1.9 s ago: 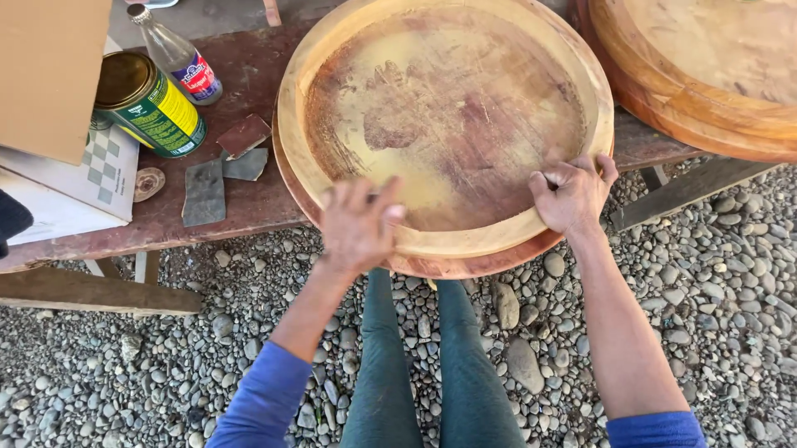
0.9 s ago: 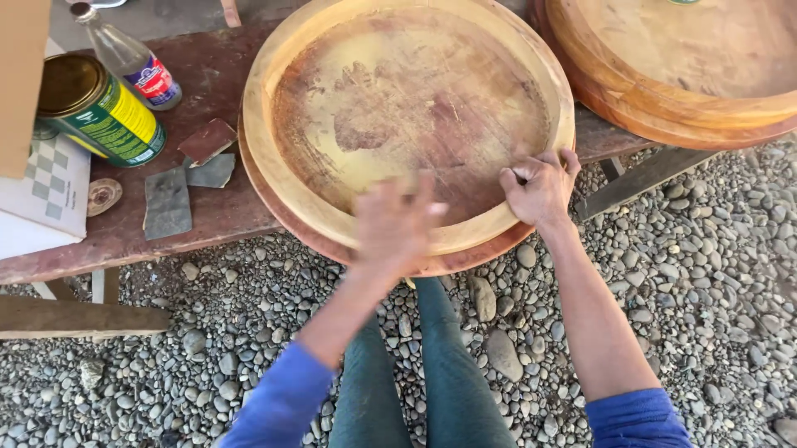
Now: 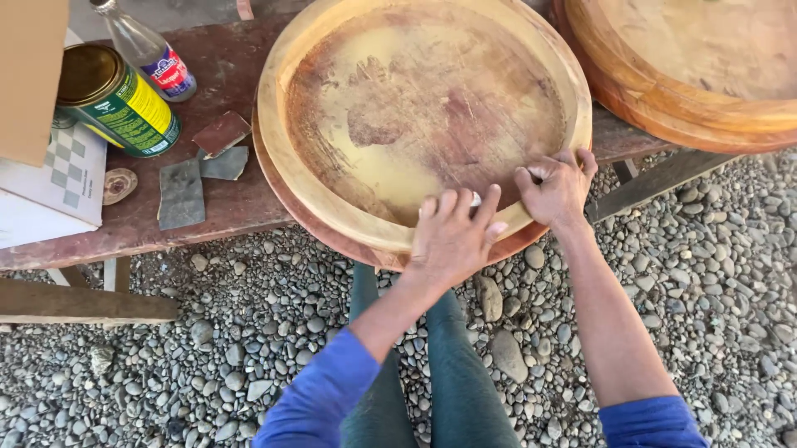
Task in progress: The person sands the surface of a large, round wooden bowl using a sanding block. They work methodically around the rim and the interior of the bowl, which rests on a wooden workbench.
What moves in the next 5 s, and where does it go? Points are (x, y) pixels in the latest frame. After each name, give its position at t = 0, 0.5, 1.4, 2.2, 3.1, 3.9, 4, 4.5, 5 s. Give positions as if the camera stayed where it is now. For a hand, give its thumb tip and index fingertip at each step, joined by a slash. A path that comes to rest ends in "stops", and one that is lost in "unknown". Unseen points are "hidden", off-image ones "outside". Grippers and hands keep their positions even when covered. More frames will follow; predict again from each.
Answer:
folded reddish-brown sandpaper: (472, 200) (441, 203) (346, 224) (442, 306) (500, 286) (364, 278) (387, 284) (406, 278) (468, 268)
left hand: (490, 225)/(482, 187) (459, 223)/(453, 179) (349, 211)/(317, 187) (440, 297)/(453, 273) (497, 300)/(516, 276) (378, 277)/(376, 275) (386, 282)/(399, 275) (392, 276)/(402, 263) (470, 263)/(454, 256)
right hand: (521, 171)/(525, 176) (524, 172)/(528, 179) (400, 296)/(418, 255) (534, 247)/(523, 233) (536, 235)/(515, 242) (546, 233)/(521, 238) (545, 233)/(522, 237) (519, 270)/(523, 268) (459, 331)/(477, 311)

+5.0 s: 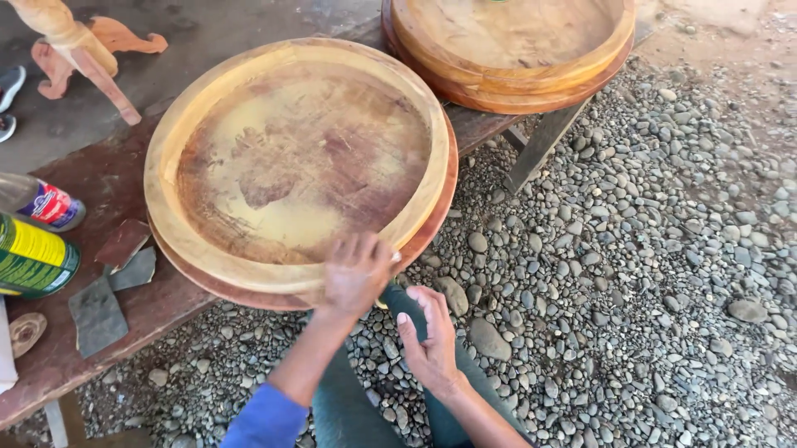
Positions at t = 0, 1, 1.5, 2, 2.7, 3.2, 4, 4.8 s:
folded reddish-brown sandpaper: (391, 259) (409, 212) (442, 167) (453, 135) (430, 199) (421, 190) (431, 129) (366, 220)
left hand: (391, 254)/(375, 253) (267, 257)/(260, 242) (259, 233)/(247, 227) (265, 223)/(256, 219) (269, 231)/(260, 229) (268, 231)/(263, 229) (262, 230)/(258, 229) (253, 224)/(253, 228)
right hand: (402, 314)/(411, 291) (367, 229)/(440, 202) (427, 186)/(444, 160) (443, 178)/(460, 160) (422, 208)/(442, 181) (425, 207)/(438, 179) (436, 149)/(441, 129) (369, 226)/(358, 215)

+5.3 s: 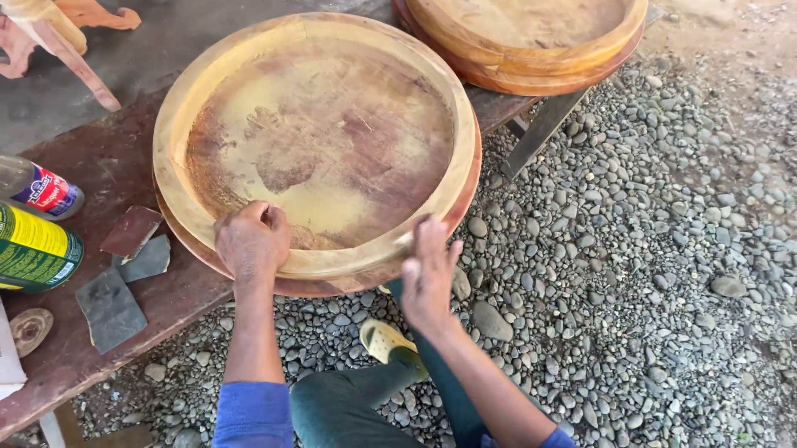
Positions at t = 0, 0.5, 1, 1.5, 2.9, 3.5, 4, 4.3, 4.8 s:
folded reddish-brown sandpaper: (417, 233) (483, 170) (478, 128) (482, 140) (479, 156) (464, 195) (480, 155) (480, 164) (479, 180)
right hand: (410, 258)/(425, 221) (482, 177)/(478, 160) (480, 140)/(477, 126) (486, 143)/(477, 125) (467, 179)/(480, 159) (450, 204)/(468, 185) (485, 160)/(464, 164) (477, 178)/(483, 159) (479, 190)/(480, 170)

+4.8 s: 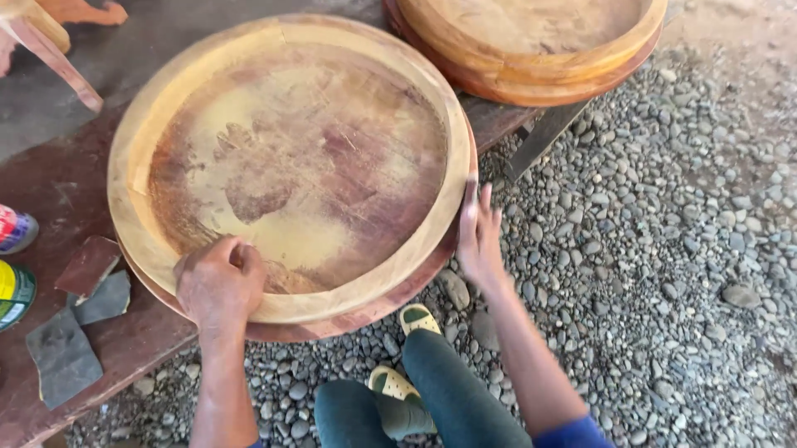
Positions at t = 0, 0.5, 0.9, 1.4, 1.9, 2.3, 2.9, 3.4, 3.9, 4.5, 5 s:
folded reddish-brown sandpaper: (471, 194) (481, 180) (471, 205) (447, 256) (381, 344) (386, 355) (442, 305) (408, 341) (390, 324) (462, 274) (472, 250)
left hand: (247, 246)/(243, 245) (250, 249)/(244, 245) (247, 248)/(243, 246) (247, 249)/(244, 253) (321, 387)/(320, 339) (380, 373)/(382, 343) (432, 322)/(443, 294) (414, 381)/(391, 339) (374, 352)/(388, 323) (446, 295)/(455, 264) (461, 260)/(464, 242)
right hand: (469, 208)/(473, 181) (485, 192)/(473, 192) (476, 212)/(468, 194) (435, 278)/(450, 236) (413, 335)/(391, 331) (451, 288)/(444, 286) (455, 327)/(442, 286) (405, 353)/(392, 353) (426, 207)/(426, 198) (429, 181)/(420, 178) (434, 178)/(418, 174)

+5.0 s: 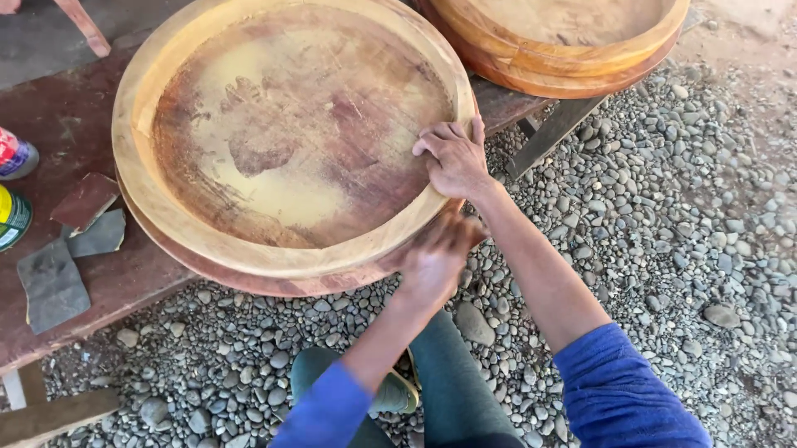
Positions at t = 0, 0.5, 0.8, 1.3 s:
folded reddish-brown sandpaper: (463, 234) (455, 247) (438, 269) (402, 297)
left hand: (452, 243)/(456, 226) (442, 259)/(451, 238) (421, 276)/(432, 257) (393, 301)/(403, 280)

